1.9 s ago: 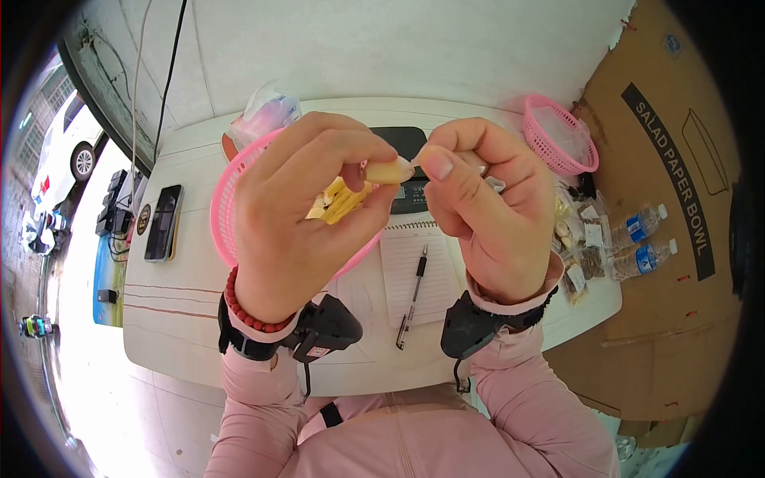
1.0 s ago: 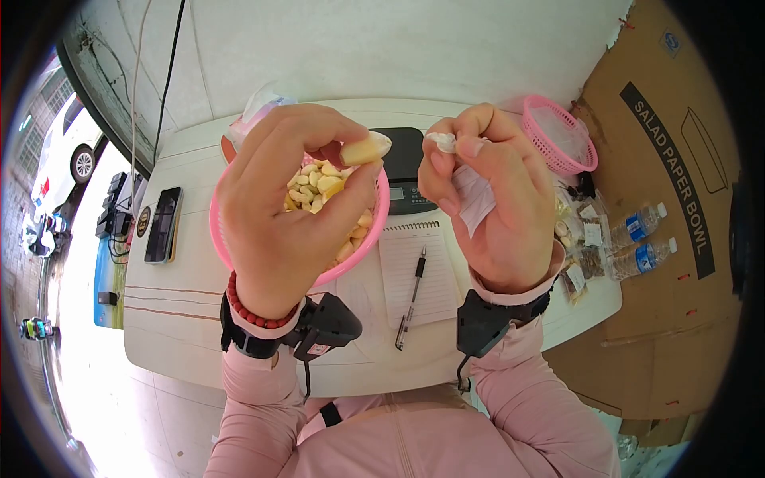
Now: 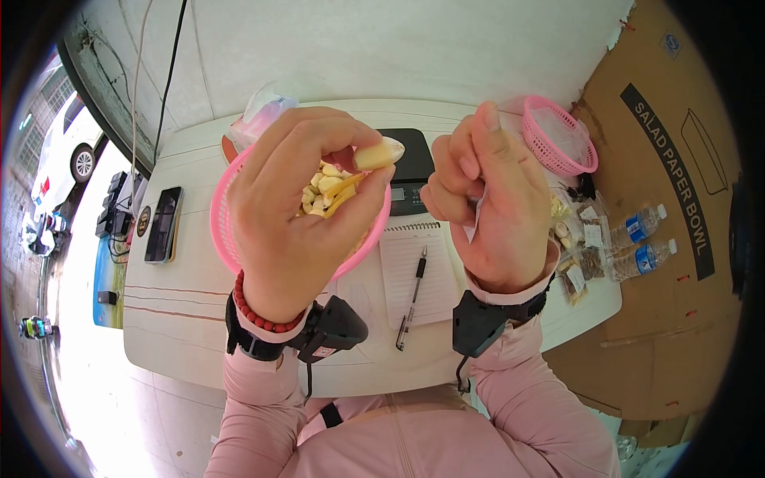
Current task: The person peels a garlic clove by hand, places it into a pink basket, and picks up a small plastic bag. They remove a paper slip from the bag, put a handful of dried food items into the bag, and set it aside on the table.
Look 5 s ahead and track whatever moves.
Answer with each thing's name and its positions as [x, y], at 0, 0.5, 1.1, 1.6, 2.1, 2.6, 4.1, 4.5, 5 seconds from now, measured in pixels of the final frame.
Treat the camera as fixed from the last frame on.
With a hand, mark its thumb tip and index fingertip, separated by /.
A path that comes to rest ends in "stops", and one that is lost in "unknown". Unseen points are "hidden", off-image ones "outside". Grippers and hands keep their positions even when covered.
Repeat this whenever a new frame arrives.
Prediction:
garlic clove: [379, 154] [379, 155] [385, 163] [391, 154] [382, 135] [389, 152] stops
papery garlic skins: [475, 215] [482, 191] [479, 191] [478, 219] [481, 204] [488, 195] [462, 202] [460, 205] [457, 208]
left hand: [370, 173]/[365, 143] [369, 164]/[367, 142] [359, 172]/[373, 144] [376, 169]/[377, 141] [377, 159]/[368, 113] [360, 144]/[393, 132] [362, 155]/[378, 136] unknown
right hand: [494, 110]/[476, 174] [408, 173]/[420, 152] [419, 168]/[418, 158] [455, 144]/[442, 142] [466, 147]/[456, 142] [459, 139]/[424, 133] [426, 172]/[415, 134] [427, 173]/[406, 140] [417, 184]/[392, 157]

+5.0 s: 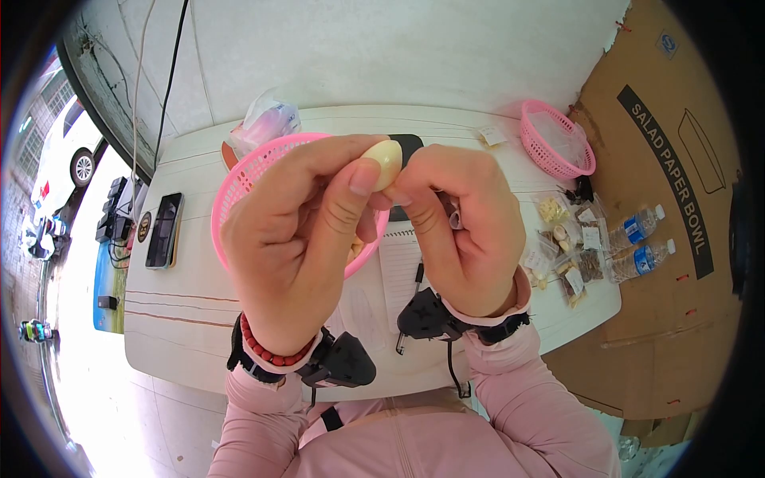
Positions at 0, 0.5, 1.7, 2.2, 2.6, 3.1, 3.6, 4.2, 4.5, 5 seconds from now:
garlic clove: [382, 164] [383, 167] [384, 165] [386, 167] [386, 166] [386, 168] [373, 164] [382, 168] [387, 173] [396, 194]
papery garlic skins: [453, 215] [454, 214] [456, 217] [457, 219] [459, 218] [458, 214] [468, 207] [472, 218] [471, 223] [465, 226]
left hand: [359, 168]/[378, 148] [360, 165]/[377, 151] [368, 172]/[378, 150] [366, 172]/[377, 149] [369, 174]/[380, 150] [366, 173]/[377, 144] [352, 169]/[360, 142] [367, 175]/[367, 145] [373, 176]/[366, 146] [376, 193]/[383, 171]
right hand: [414, 193]/[390, 168] [421, 190]/[396, 150] [413, 184]/[406, 152] [415, 189]/[404, 162] [415, 182]/[416, 160] [423, 184]/[414, 148] [405, 186]/[425, 147] [414, 187]/[419, 160] [412, 191]/[417, 165] [415, 204]/[433, 191]

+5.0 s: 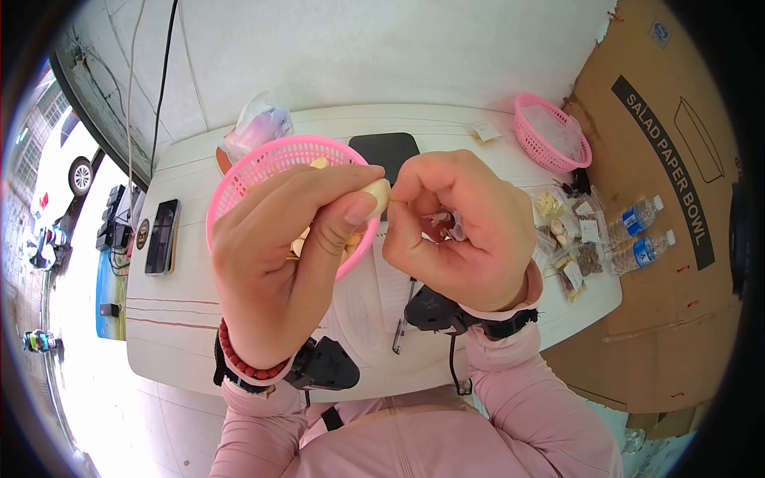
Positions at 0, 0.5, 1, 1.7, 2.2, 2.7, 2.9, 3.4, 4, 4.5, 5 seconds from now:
garlic clove: [374, 196] [377, 197] [356, 191] [383, 191] [382, 208] [383, 209] [387, 203] [388, 205] [388, 200] [380, 207] [370, 212]
papery garlic skins: [446, 225] [444, 227] [454, 221] [457, 225] [456, 224] [455, 226] [460, 229] [461, 231] [461, 229] [455, 237] [451, 235]
left hand: [353, 195]/[361, 173] [370, 195]/[368, 181] [326, 175]/[354, 175] [352, 191]/[331, 144] [366, 238]/[355, 192] [362, 237]/[344, 201] [366, 231]/[347, 203] [357, 225]/[348, 198] [359, 222]/[347, 195] [338, 214]/[332, 199] [333, 208]/[331, 197]
right hand: [395, 204]/[411, 191] [397, 206]/[411, 198] [383, 215]/[396, 167] [381, 218]/[381, 169] [379, 226]/[387, 181] [374, 232]/[386, 188] [375, 228]/[382, 180] [375, 226]/[382, 179] [377, 222]/[384, 176] [374, 226]/[375, 174] [373, 233]/[358, 181]

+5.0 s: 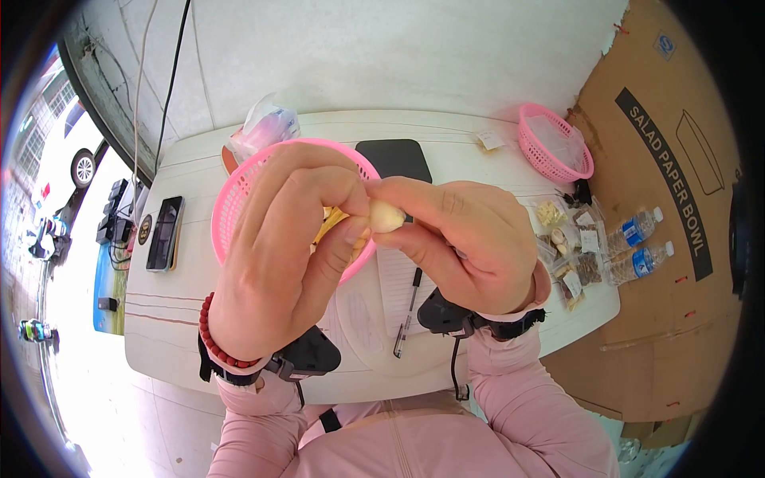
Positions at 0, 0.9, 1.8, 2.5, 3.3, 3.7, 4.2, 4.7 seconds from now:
papery garlic skins: [463, 241] [456, 238] [448, 232] [455, 236] [453, 236] [453, 236] [450, 236] [442, 232]
left hand: [348, 211]/[349, 201] [352, 208]/[341, 189] [354, 216]/[358, 179] [348, 220]/[354, 194] [352, 222]/[359, 206] [352, 215]/[357, 200] [353, 220]/[362, 207] [336, 214]/[356, 217]
right hand: [386, 236]/[376, 186] [384, 235]/[384, 182] [370, 246]/[395, 195] [379, 242]/[397, 189] [380, 238]/[396, 190] [381, 237]/[393, 187] [377, 238]/[390, 186] [373, 236]/[381, 185]

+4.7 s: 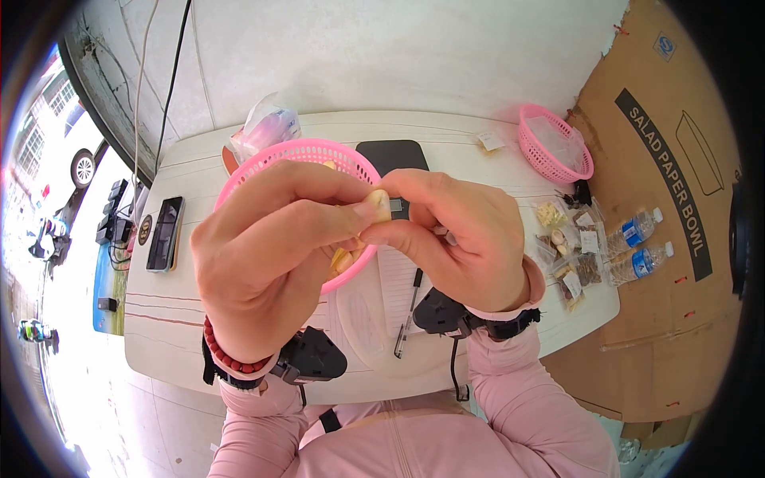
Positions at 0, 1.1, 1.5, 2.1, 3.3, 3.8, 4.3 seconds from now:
left hand: [339, 215]/[359, 217] [341, 209]/[352, 200] [342, 215]/[359, 212] [336, 218]/[353, 212] [356, 217]/[351, 205] [358, 211]/[356, 179] [360, 212]/[353, 168]
right hand: [375, 237]/[383, 185] [378, 236]/[390, 186] [375, 235]/[385, 185] [384, 233]/[391, 187] [377, 247]/[393, 207] [384, 236]/[395, 194] [386, 229]/[387, 179]

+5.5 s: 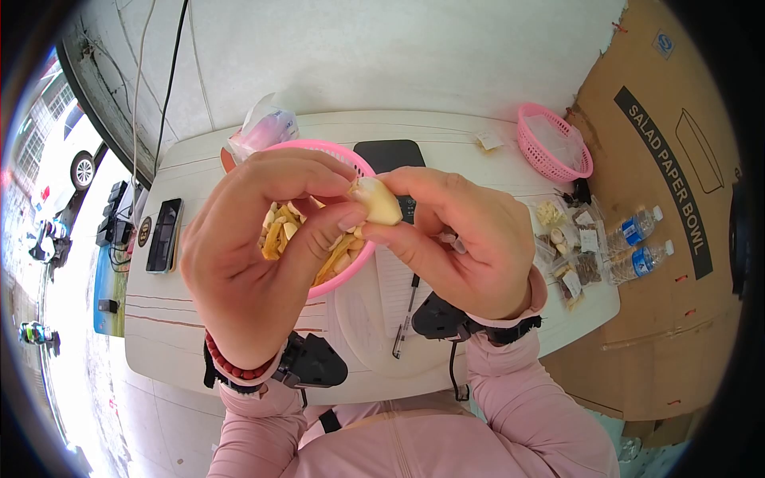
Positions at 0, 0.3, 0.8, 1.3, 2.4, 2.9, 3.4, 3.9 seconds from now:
left hand: [343, 213]/[331, 187] [340, 211]/[332, 188] [326, 207]/[319, 189] [328, 214]/[322, 198] [310, 204]/[306, 193] [329, 210]/[321, 183] [334, 207]/[327, 189] [340, 201]/[334, 193]

